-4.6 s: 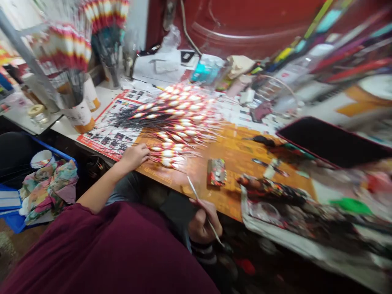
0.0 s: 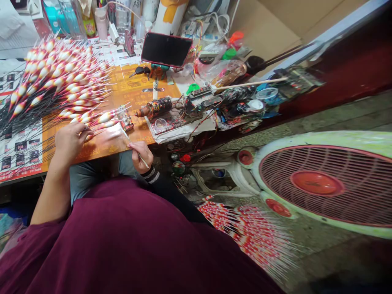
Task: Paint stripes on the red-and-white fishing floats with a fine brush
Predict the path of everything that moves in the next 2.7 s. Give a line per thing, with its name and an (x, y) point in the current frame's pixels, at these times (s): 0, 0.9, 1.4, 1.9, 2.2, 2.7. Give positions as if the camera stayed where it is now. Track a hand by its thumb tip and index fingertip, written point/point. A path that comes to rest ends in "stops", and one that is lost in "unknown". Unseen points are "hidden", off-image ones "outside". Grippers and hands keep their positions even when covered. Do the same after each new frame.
fine white-handled brush: (135, 150) (102, 149) (70, 175) (51, 200) (53, 200) (69, 184)
red-and-white fishing float: (104, 126) (82, 168) (58, 198) (47, 220) (51, 218) (71, 198)
left hand: (89, 131)/(89, 134) (65, 183)/(69, 185) unknown
right hand: (132, 151)/(126, 146) (96, 153)/(94, 150) (66, 181)/(68, 177) (45, 207)/(49, 205) (47, 207)/(51, 205) (67, 188)/(71, 187)

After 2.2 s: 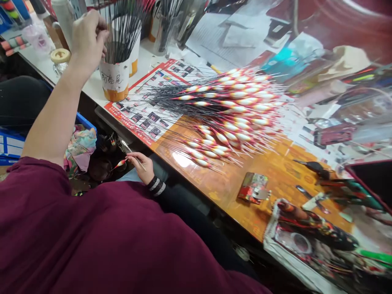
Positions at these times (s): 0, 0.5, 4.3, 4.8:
fine white-handled brush: (133, 155) (140, 153) (144, 160) (143, 159)
red-and-white fishing float: (121, 163) (130, 163) (133, 166) (134, 165)
left hand: (104, 32)/(106, 36) (115, 159)/(116, 159) unknown
right hand: (128, 156)/(126, 155) (137, 155)/(136, 155) (140, 162)/(140, 163) (140, 162)/(140, 162)

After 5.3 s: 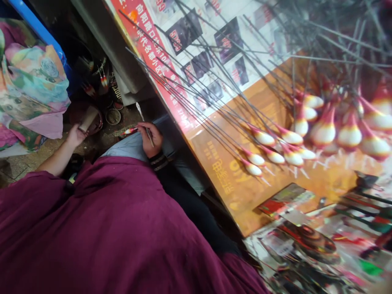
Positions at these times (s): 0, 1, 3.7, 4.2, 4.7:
red-and-white fishing float: (129, 131) (129, 128) (143, 127) hidden hidden
roll of tissue paper: hidden (131, 156) (133, 164) (131, 159) (139, 157)
right hand: (138, 127)/(137, 125) (143, 122)/(140, 119) (160, 118)/(153, 115) unknown

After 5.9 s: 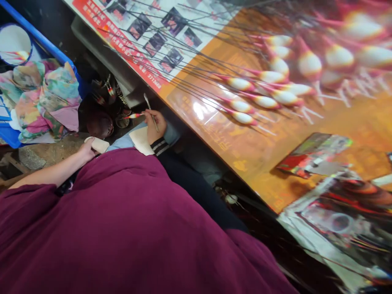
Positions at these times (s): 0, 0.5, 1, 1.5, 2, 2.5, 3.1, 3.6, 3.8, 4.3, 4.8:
fine white-handled brush: (151, 113) (152, 114) (152, 114) (150, 111) (148, 112) (138, 115) (142, 112) (143, 111) (143, 110) (141, 109) (137, 110)
red-and-white fishing float: (133, 116) (134, 117) (134, 119) (132, 116) (128, 117) (120, 121) (125, 117) (125, 116) (126, 114) (124, 112) (121, 114)
piece of tissue paper: (141, 140) (141, 140) (141, 140) (143, 142) (131, 140) (130, 141) (127, 134) stops
clear plastic bottle with red cap: hidden hidden hidden hidden hidden hidden hidden hidden (93, 147) (96, 139) (80, 134)
right hand: (145, 111)/(144, 110) (147, 114)/(147, 114) (147, 115)/(146, 115) (146, 111)/(146, 111) (142, 111)/(141, 111) (131, 114)/(131, 115) (135, 112)/(137, 112) (135, 111)/(136, 112) (136, 109)/(136, 111) (135, 109)/(133, 108) (129, 112)/(128, 110)

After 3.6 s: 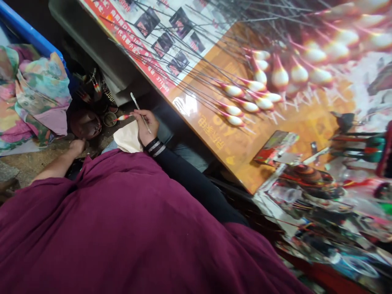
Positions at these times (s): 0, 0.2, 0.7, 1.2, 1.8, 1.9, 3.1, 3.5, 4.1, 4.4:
fine white-handled brush: (141, 113) (141, 112) (140, 110) (136, 112) (132, 114) (131, 114) (133, 114) (138, 115) (143, 114) (146, 113)
clear plastic bottle with red cap: hidden (83, 151) (96, 146) (73, 140) (72, 145) (91, 141) (90, 144) (77, 151) hidden hidden
left hand: (93, 145)/(90, 140) (87, 148)/(87, 143) (95, 149)/(97, 139) (119, 142)/(106, 135) (119, 139)/(107, 135) (118, 138)/(107, 135) (107, 144)/(99, 140) (89, 144)/(85, 142) unknown
right hand: (134, 113)/(133, 114) (135, 111)/(133, 112) (135, 111)/(130, 110) (129, 114)/(125, 111) (126, 116)/(122, 114) (125, 116)/(122, 114) (127, 116)/(124, 114) (131, 116)/(130, 115) (137, 115)/(136, 114) (140, 112)/(138, 112)

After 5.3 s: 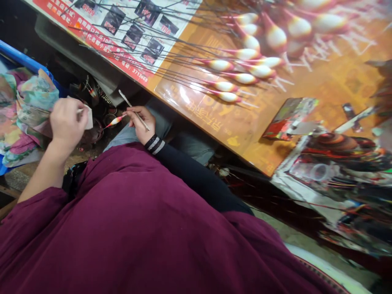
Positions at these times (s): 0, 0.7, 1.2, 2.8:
red-and-white fishing float: (115, 121) (121, 121) (119, 124) (114, 132)
piece of tissue paper: (87, 118) (117, 128) (112, 132) hidden
left hand: (90, 112)/(84, 113) (117, 131)/(118, 123) (119, 136)/(113, 129) (101, 129)/(98, 136)
right hand: (128, 110)/(126, 110) (128, 110)/(127, 112) (130, 108)/(129, 110) (125, 119)/(124, 118)

